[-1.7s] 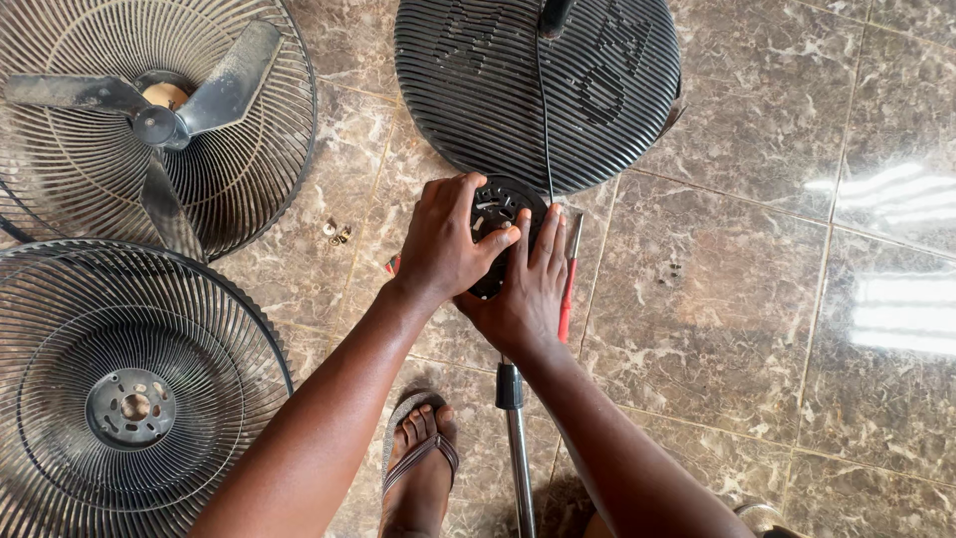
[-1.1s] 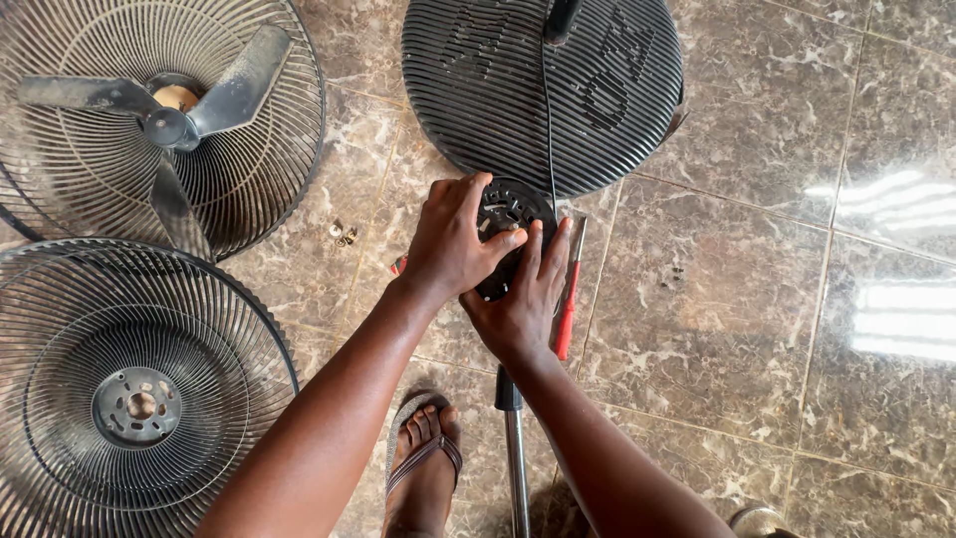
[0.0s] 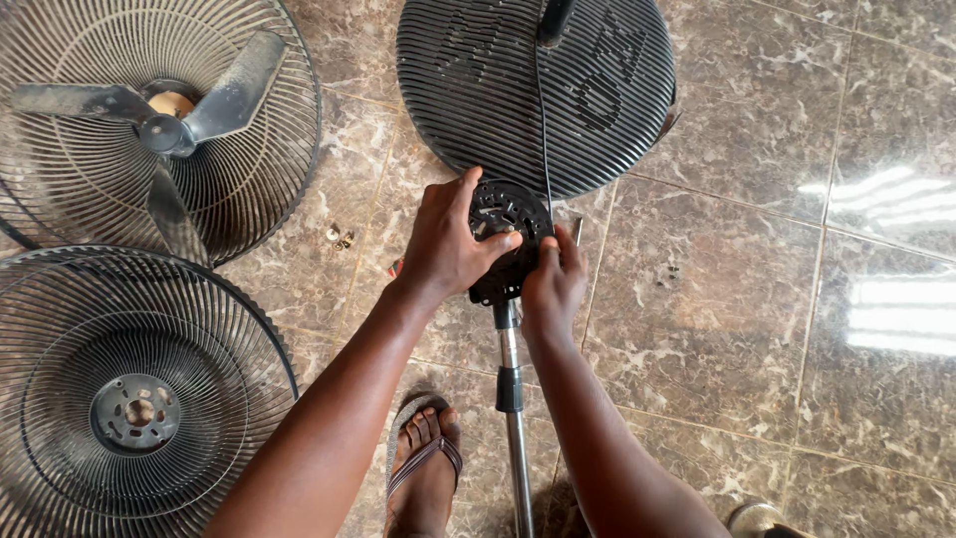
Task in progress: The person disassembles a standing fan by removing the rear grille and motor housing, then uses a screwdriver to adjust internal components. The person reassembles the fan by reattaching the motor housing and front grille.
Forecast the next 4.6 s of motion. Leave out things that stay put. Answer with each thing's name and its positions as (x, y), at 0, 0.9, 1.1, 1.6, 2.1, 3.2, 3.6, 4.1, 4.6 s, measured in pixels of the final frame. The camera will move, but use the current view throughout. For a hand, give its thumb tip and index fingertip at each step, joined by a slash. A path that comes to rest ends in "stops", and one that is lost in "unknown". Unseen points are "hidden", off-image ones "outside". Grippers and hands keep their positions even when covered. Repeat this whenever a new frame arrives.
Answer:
left hand: (517, 242)/(474, 170) (522, 244)/(472, 173) (521, 245)/(469, 172) (519, 244)/(471, 193) (518, 243)/(469, 196) (505, 250)/(467, 198) (507, 264)/(470, 195) (491, 234)/(475, 211) (454, 218)/(450, 215)
right hand: (552, 238)/(556, 224) (479, 314)/(556, 259) (479, 316)/(551, 264) (472, 312)/(551, 268) (477, 312)/(544, 267) (542, 248)/(551, 234) (547, 248)/(552, 235) (558, 244)/(562, 238) (553, 245)/(562, 232)

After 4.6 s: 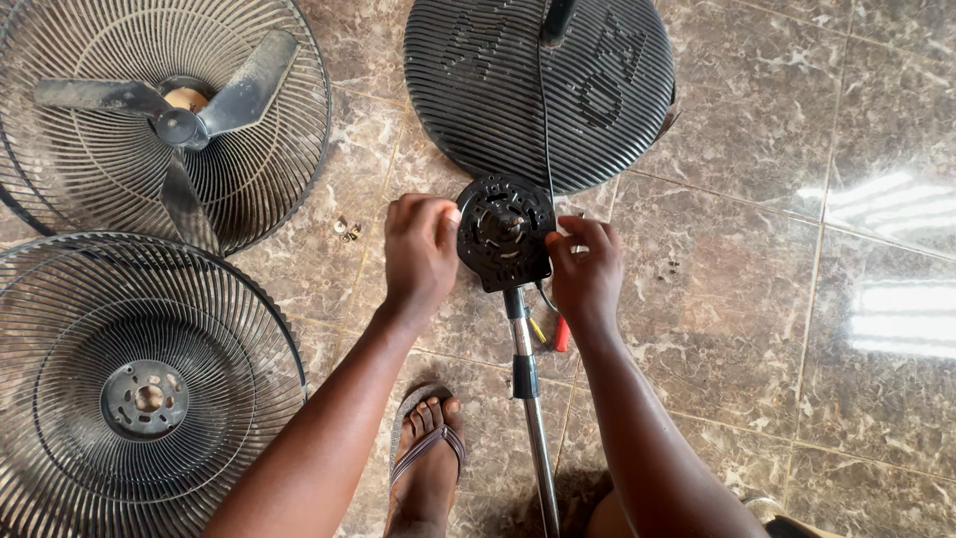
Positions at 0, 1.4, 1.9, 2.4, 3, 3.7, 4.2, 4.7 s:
left hand: (455, 209)/(451, 207) (498, 257)/(465, 213) (497, 257)/(464, 214) (498, 257)/(469, 203) stops
right hand: (552, 236)/(561, 224) (523, 348)/(523, 361) (518, 364)/(517, 365) (582, 234)/(574, 241) (575, 252)/(563, 251) (520, 368)/(521, 377) (520, 392)/(520, 385) (539, 376)/(539, 382)

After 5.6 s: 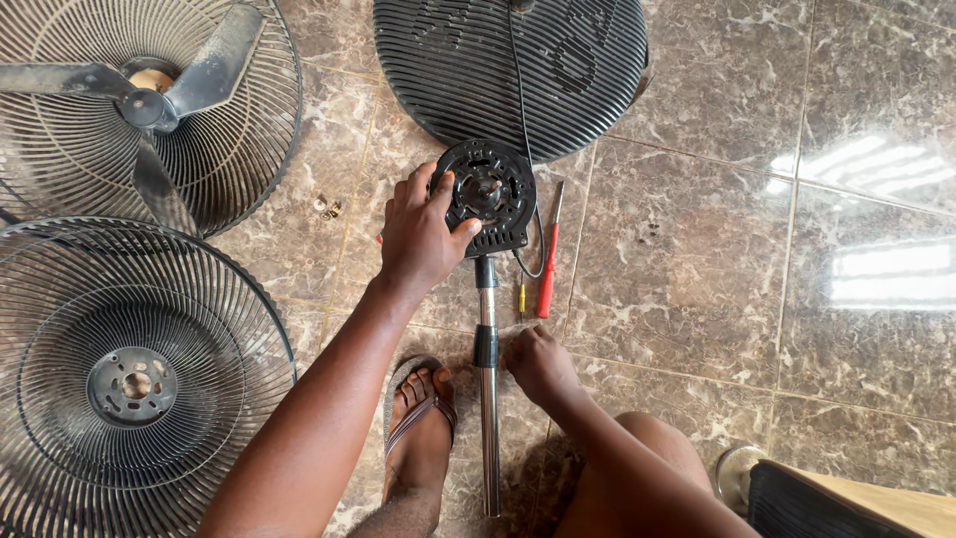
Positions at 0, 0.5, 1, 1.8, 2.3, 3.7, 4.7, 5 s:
small metal screw: hidden hidden (514, 156) (513, 120) hidden hidden hidden (503, 128)
left hand: (477, 227)/(445, 176) (475, 223)/(439, 172) (476, 220)/(441, 168) (477, 215)/(440, 163) (507, 264)/(444, 156) (499, 265)/(449, 149) (491, 233)/(435, 148) (495, 233)/(439, 149)
right hand: (504, 353)/(518, 355) (520, 331)/(523, 341) (507, 130)/(502, 123) (484, 132)/(479, 127) (502, 135)/(497, 131) (504, 139)/(503, 138) (497, 120)/(500, 115) (477, 132)/(472, 123)

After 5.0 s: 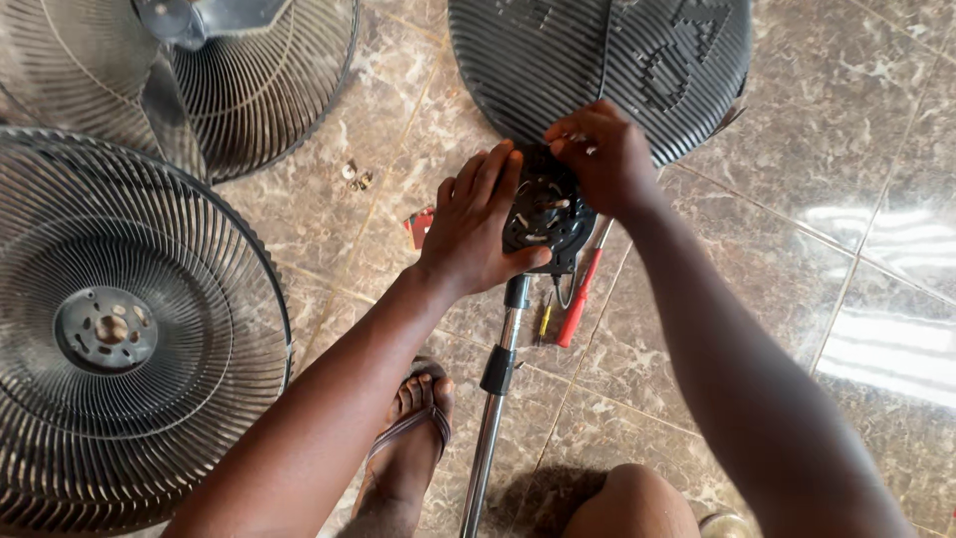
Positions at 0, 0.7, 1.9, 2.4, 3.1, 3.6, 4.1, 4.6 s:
small metal screw: (586, 148) (558, 132) hidden hidden hidden hidden (546, 143) (555, 148)
left hand: (547, 260)/(510, 154) (547, 255)/(511, 153) (540, 257)/(502, 145) (551, 235)/(502, 152) (544, 221)/(499, 150) stops
right hand: (555, 145)/(552, 133) (545, 147)/(545, 138) (542, 144)/(540, 141) (546, 139)/(543, 138) (546, 137)/(539, 131) (541, 136)/(535, 143) (536, 145)/(531, 138) (535, 142)/(546, 144)

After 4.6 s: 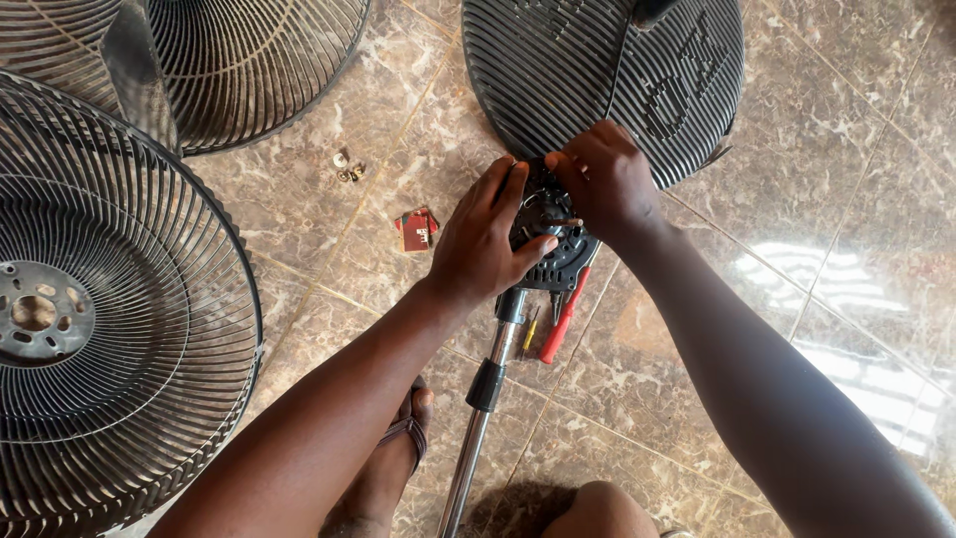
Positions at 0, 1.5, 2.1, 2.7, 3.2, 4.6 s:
red-handled screwdriver: (571, 299) (571, 299) (571, 299) (571, 299) (571, 299) (727, 157)
small metal screw: (577, 166) hidden hidden hidden (552, 162) hidden
left hand: (553, 241)/(518, 161) (555, 240)/(520, 157) (552, 239)/(518, 158) (554, 240)/(520, 160) (553, 242)/(520, 161) (560, 158)/(559, 161)
right hand: (555, 156)/(566, 160) (556, 170)/(564, 157) (544, 156)/(571, 151) (555, 170)/(561, 154) (640, 218)/(631, 226) (740, 149)/(764, 145)

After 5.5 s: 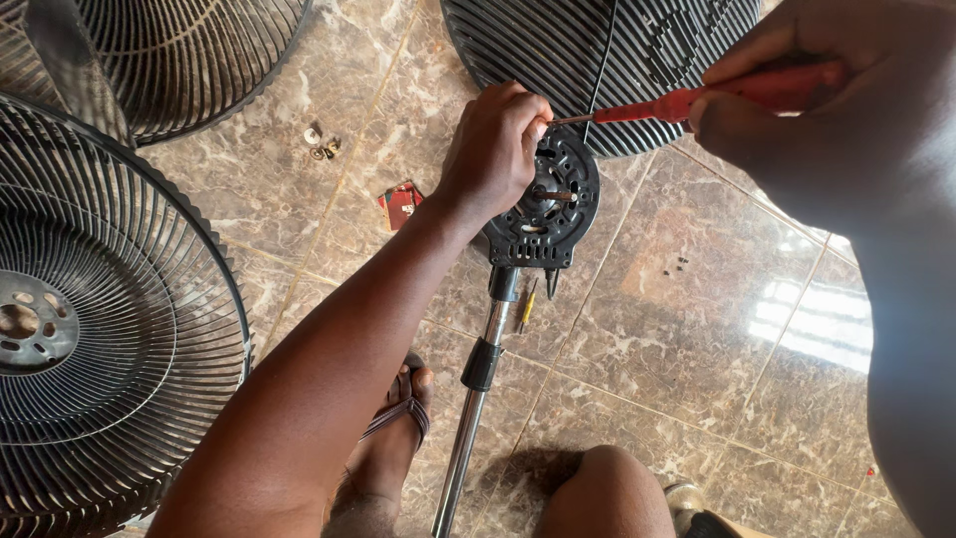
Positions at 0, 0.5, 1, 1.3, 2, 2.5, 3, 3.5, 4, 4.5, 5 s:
black fan motor housing on chrome pole: (541, 196) (543, 200) (549, 205) (547, 204) (538, 219) (548, 220) (541, 207) (536, 211) (541, 215) (532, 202) (532, 202)
red-handled screwdriver: (696, 103) (659, 90) (628, 112) (632, 109) (631, 293) (615, 295) (578, 311) stops
small metal screw: hidden hidden hidden hidden hidden hidden (493, 351) hidden hidden hidden (584, 121)
left hand: (542, 119)/(543, 123) (540, 123)/(543, 125) (546, 131)/(546, 125) (545, 132)/(545, 126) (510, 140)/(513, 127) (545, 134)/(526, 111) (510, 121)/(523, 91) (521, 137)/(532, 115) (526, 129)/(527, 114) (449, 343)/(447, 338) (454, 346)/(462, 343)
right hand: (692, 103)/(716, 75) (652, 82)/(706, 59) (664, 63)/(682, 91) (656, 86)/(682, 96) (647, 340)/(647, 336) (636, 345)/(636, 341) (581, 357)/(583, 355) (501, 361)/(497, 351) (503, 359)/(501, 356) (605, 307)/(593, 299) (553, 122)/(551, 114)

